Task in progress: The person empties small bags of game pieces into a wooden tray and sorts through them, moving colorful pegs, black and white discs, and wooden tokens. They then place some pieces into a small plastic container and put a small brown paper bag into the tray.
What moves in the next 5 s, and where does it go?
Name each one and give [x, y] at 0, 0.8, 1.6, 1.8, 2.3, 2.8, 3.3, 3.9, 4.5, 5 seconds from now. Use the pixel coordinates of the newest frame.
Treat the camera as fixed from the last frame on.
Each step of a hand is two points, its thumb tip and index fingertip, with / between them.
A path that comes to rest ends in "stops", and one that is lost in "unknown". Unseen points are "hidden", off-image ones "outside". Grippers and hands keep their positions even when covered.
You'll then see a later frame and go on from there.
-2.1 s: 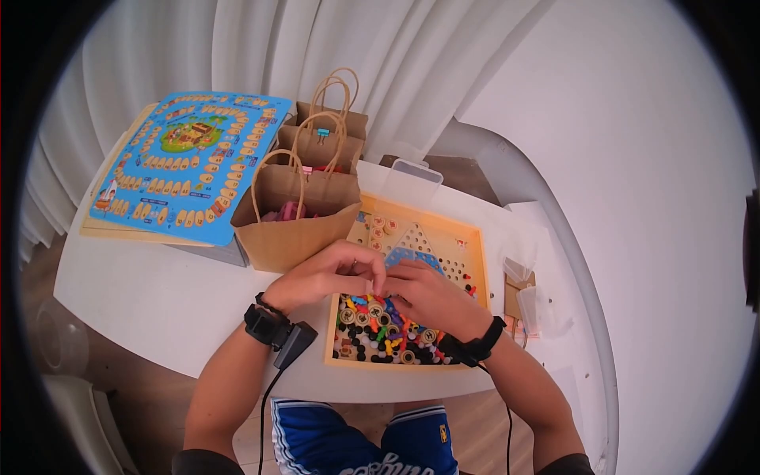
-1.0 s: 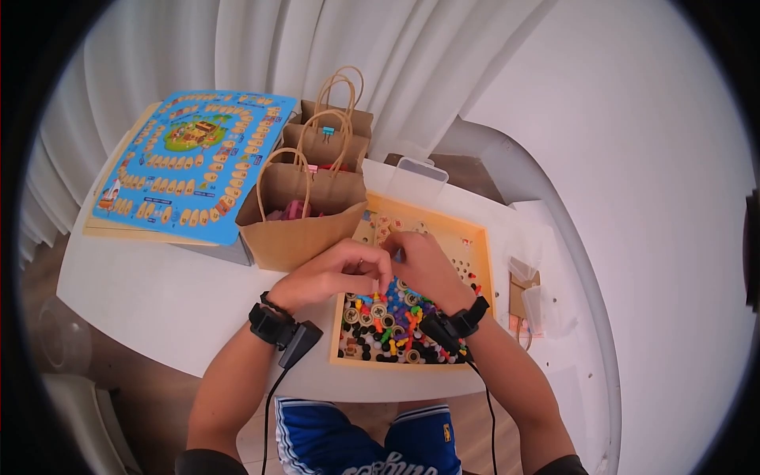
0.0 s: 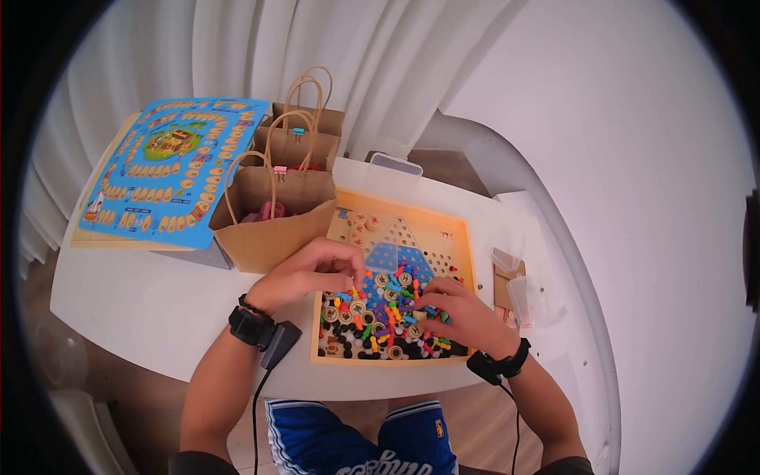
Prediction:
right hand: [425, 324]/[419, 305] [441, 301]/[441, 294] [420, 303]/[424, 291] [417, 305]/[420, 292] [416, 306]/[412, 293] [416, 295]/[408, 285] [424, 288]/[418, 274] [429, 273]/[422, 266] [415, 290]/[409, 278] [429, 282]/[424, 270]

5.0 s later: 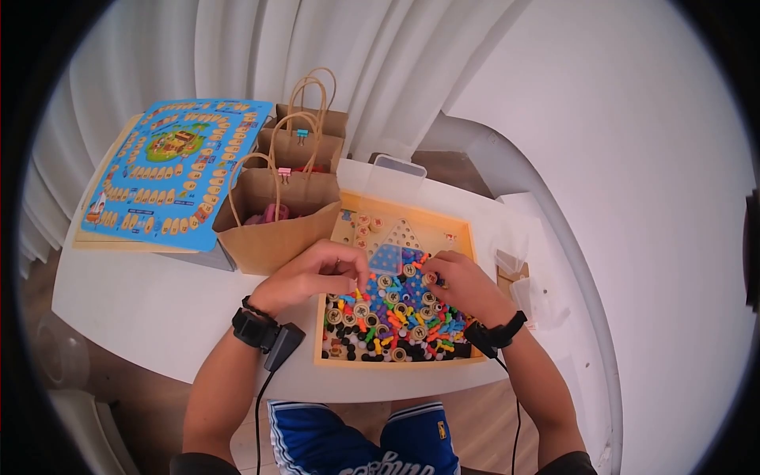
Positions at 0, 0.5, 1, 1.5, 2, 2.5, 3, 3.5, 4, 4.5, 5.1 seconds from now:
right hand: [433, 284]/[427, 272] [405, 247]/[403, 226] [377, 238]/[382, 221] [392, 239]/[398, 225] [412, 326]/[403, 316] [386, 297]/[379, 290] [375, 284]/[374, 284] [382, 284]/[384, 276] [374, 292]/[370, 286] [416, 301]/[412, 293] [479, 275]/[472, 272]

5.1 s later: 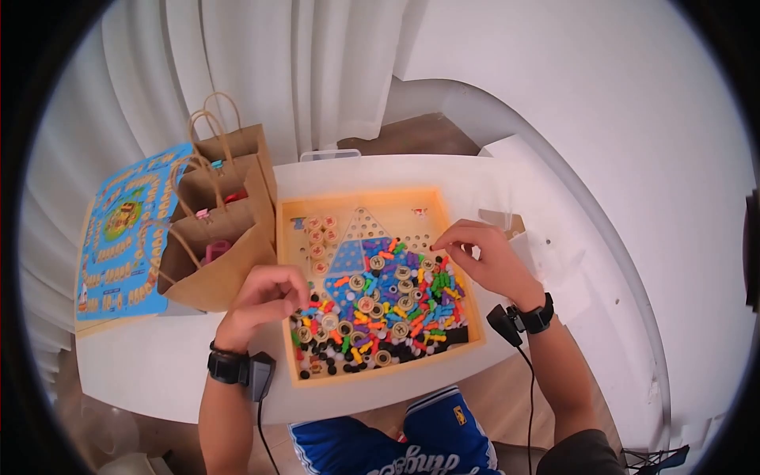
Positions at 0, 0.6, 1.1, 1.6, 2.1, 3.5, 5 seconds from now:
right hand: [450, 252]/[440, 251] [432, 263]/[426, 258] [430, 279]/[427, 278] [393, 354]/[385, 351] [386, 320]/[379, 316] [371, 320]/[364, 303] [370, 303]/[361, 288]

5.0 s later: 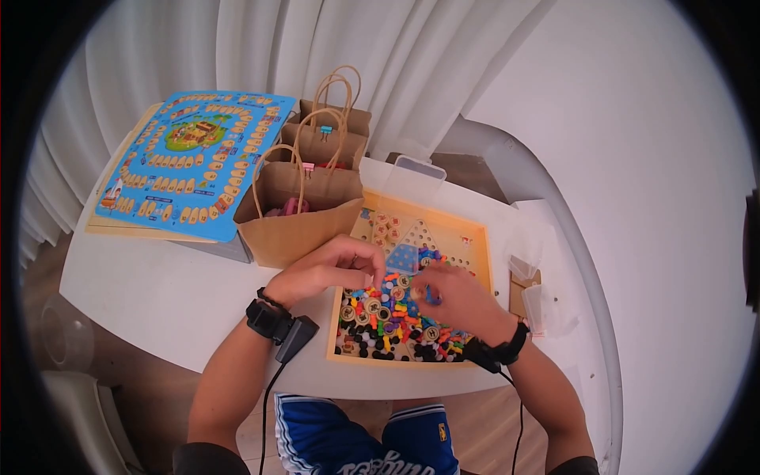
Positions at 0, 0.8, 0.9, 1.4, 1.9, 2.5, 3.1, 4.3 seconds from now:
round wooden token with red character: [416, 293] [393, 246] [391, 246] [391, 246] hidden hidden hidden hidden
right hand: [419, 302]/[416, 287] [406, 254]/[416, 245] [412, 278]/[414, 270] [406, 296]/[401, 286] [398, 281]/[401, 274] [404, 269]/[406, 265] [387, 320]/[381, 303] [400, 311]/[397, 295]

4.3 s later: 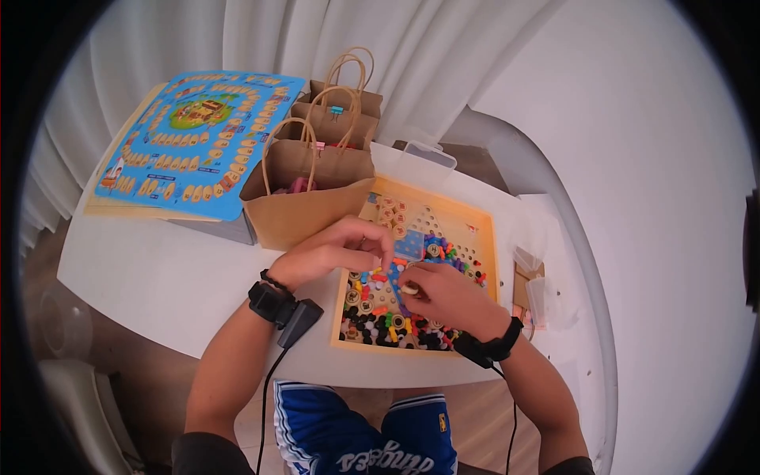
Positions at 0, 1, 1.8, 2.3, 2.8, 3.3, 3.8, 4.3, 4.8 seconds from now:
round wooden token with red character: hidden hidden [422, 287] [422, 287] [421, 286] [414, 243] [400, 242] stops
right hand: [406, 298]/[404, 281] [418, 323]/[415, 308] [444, 298]/[441, 292] [437, 306]/[436, 294] [424, 295]/[422, 282] [414, 252]/[418, 237] [405, 240]/[412, 234] [437, 273]/[437, 262] [437, 276]/[436, 260]

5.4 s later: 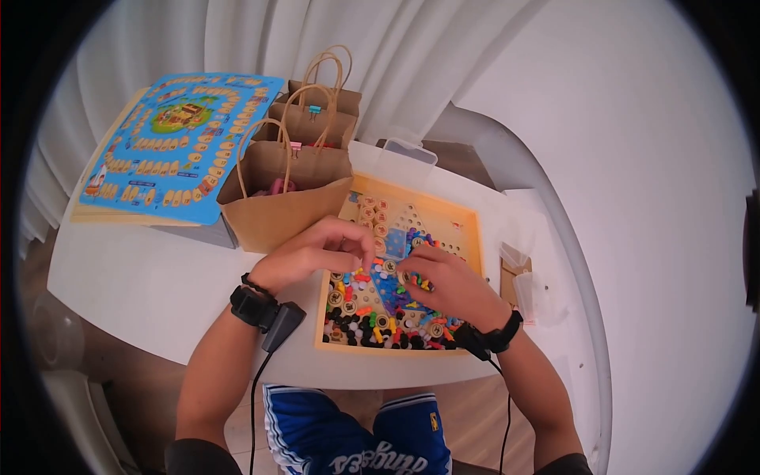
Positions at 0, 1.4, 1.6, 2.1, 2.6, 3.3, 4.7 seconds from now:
round wooden token with black character: [404, 277] [401, 213] stops
left hand: [358, 267]/[363, 270] [360, 268]/[364, 270] [360, 267]/[366, 269] [359, 267]/[362, 268] [363, 268]/[364, 268] [362, 294]/[373, 285] [372, 316]/[381, 302]
right hand: [407, 287]/[403, 272] [399, 221]/[401, 207] [401, 215]/[401, 199] [404, 214]/[402, 202] [502, 230]/[496, 235] [503, 243]/[499, 247] [494, 244]/[489, 246]

